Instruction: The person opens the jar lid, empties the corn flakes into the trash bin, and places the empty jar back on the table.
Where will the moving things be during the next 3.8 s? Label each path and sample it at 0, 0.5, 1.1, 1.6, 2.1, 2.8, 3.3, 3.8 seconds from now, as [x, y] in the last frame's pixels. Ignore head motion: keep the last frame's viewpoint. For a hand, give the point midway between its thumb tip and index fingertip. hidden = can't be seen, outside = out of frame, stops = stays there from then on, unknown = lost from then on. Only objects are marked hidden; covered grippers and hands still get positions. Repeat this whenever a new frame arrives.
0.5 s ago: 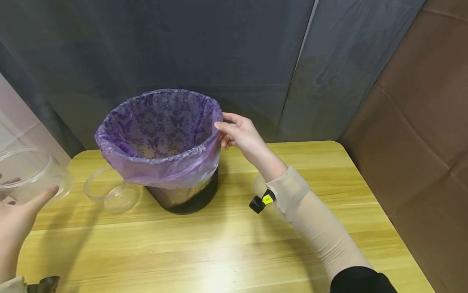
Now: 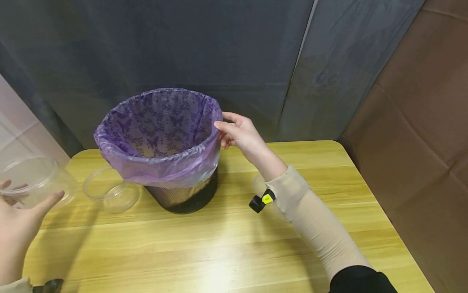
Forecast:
clear plastic jar: [37, 185] [41, 188] [45, 194] [54, 200] [65, 205] [73, 208] hidden hidden
left hand: [25, 185] [27, 190] [34, 196] [45, 202] [51, 207] [57, 210] unknown

